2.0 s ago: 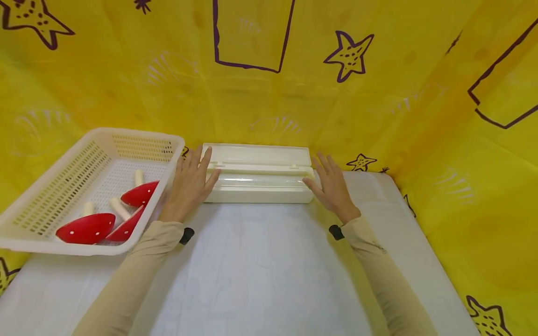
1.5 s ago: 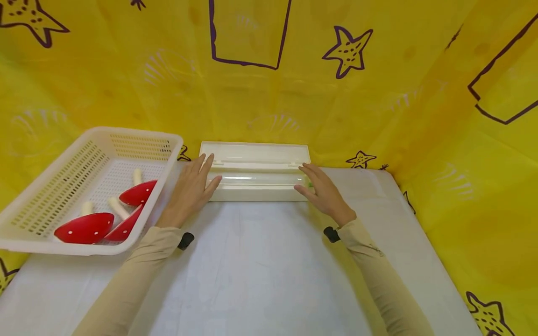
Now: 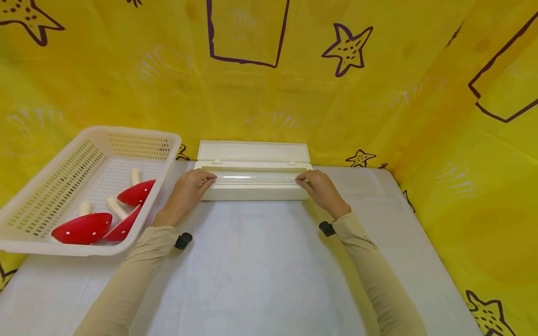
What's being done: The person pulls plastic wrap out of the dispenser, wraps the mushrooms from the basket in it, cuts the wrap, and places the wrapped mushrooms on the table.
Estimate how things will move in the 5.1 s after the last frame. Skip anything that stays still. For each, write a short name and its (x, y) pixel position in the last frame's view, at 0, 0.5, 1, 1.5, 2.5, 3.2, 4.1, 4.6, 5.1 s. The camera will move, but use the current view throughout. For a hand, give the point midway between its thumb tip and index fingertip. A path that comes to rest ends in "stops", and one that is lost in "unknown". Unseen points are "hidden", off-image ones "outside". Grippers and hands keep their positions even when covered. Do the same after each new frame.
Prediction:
clear plastic wrap: (256, 178) (256, 177) (256, 176) (256, 175) (256, 172) (256, 169) (256, 164) (257, 162) (257, 159)
left hand: (209, 180) (208, 179) (209, 175) (209, 173) (208, 166) (206, 160) (203, 149) (202, 144) (200, 139)
right hand: (294, 183) (295, 179) (296, 176) (296, 176) (299, 169) (302, 163) (306, 152) (309, 147) (312, 143)

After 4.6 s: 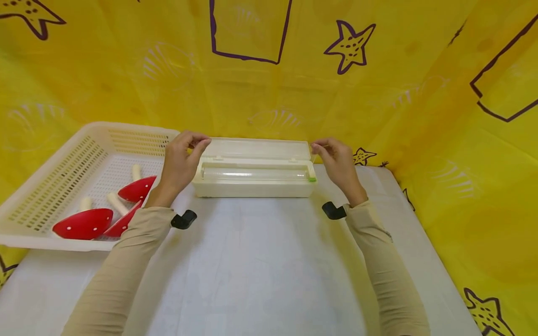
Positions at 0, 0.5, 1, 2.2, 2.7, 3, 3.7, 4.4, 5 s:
clear plastic wrap: (259, 159) (259, 156) (259, 154) (260, 148) (260, 145) (260, 146) (261, 161) (259, 189) (259, 210)
left hand: (204, 141) (202, 135) (202, 133) (200, 120) (196, 114) (194, 114) (186, 142) (183, 199) (183, 241)
right hand: (311, 145) (314, 141) (315, 138) (320, 127) (325, 120) (329, 123) (337, 153) (340, 198) (338, 228)

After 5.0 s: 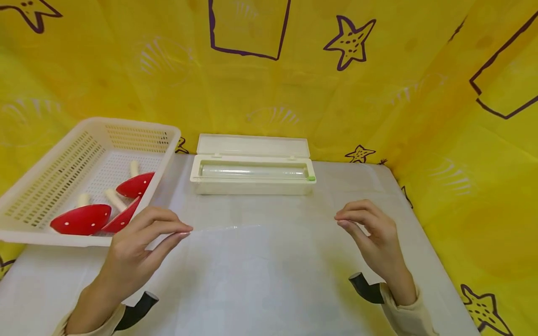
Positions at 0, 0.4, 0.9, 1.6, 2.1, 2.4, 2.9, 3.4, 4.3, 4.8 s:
clear plastic wrap: (258, 205) (257, 217) (255, 224) (254, 226) stops
left hand: (181, 237) (185, 263) (192, 279) (194, 282) (197, 283) (198, 284) (196, 282) (180, 264) (121, 215) (119, 222)
right hand: (337, 224) (330, 247) (321, 268) (311, 273) (307, 274) stops

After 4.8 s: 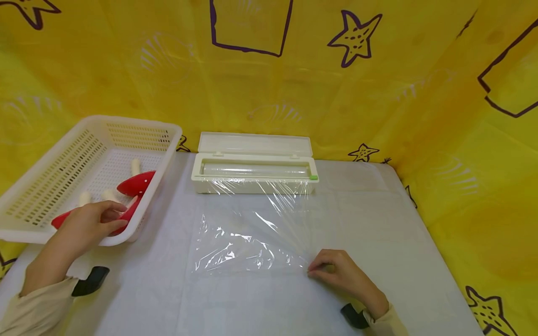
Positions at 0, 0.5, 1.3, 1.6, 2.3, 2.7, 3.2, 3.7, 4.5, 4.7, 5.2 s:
red-capped toy mushroom: (126, 212) (122, 209) (120, 192) (125, 187) (155, 184) (193, 196) (230, 208) (255, 212) (262, 219) stops
clear plastic wrap: (254, 229) (254, 229) (254, 229) (254, 229) (254, 229) (254, 229) (256, 229) (266, 235) (273, 236) (276, 236) (282, 233)
left hand: (120, 222) (111, 215) (103, 198) (108, 193) (143, 197) (182, 207) (225, 218) (254, 219) (267, 223) (269, 222) (274, 220)

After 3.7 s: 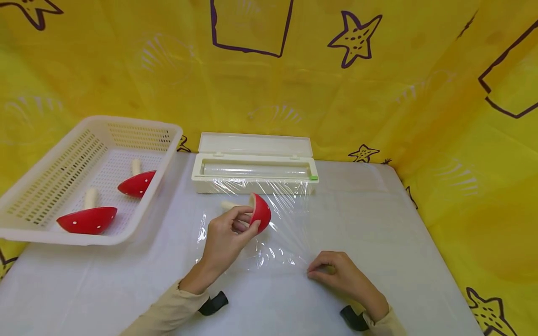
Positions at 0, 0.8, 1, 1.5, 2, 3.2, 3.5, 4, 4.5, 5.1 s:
red-capped toy mushroom: (255, 212) (262, 219) (264, 218) (266, 219) (269, 221) (267, 222) (267, 222) (267, 222) (267, 222) (268, 214)
clear plastic wrap: (266, 235) (273, 236) (276, 236) (282, 233) (284, 235) (255, 231) (254, 231) (253, 230) (254, 222) (255, 210)
left hand: (254, 219) (267, 223) (269, 223) (274, 220) (282, 226) (246, 233) (227, 254) (201, 267) (201, 247) (210, 221)
right hand: (306, 278) (303, 276) (304, 276) (303, 276) (302, 276) (302, 274) (303, 273) (305, 271) (310, 261) (312, 228)

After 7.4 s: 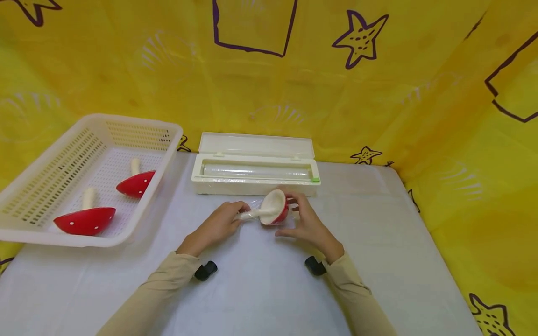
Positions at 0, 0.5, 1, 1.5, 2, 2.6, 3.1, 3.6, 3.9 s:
red-capped toy mushroom: (269, 210) (272, 209) (276, 205) (279, 196) (280, 175) (280, 162) (281, 154) (282, 146) (284, 143)
clear plastic wrap: (255, 201) (255, 199) (256, 197) (257, 191) (259, 177) (258, 167) (257, 164) (258, 160) (259, 158)
left hand: (242, 217) (243, 217) (244, 210) (244, 203) (245, 179) (243, 164) (243, 158) (242, 151) (243, 148)
right hand: (276, 215) (277, 210) (279, 206) (280, 194) (283, 172) (283, 159) (283, 152) (286, 142) (288, 139)

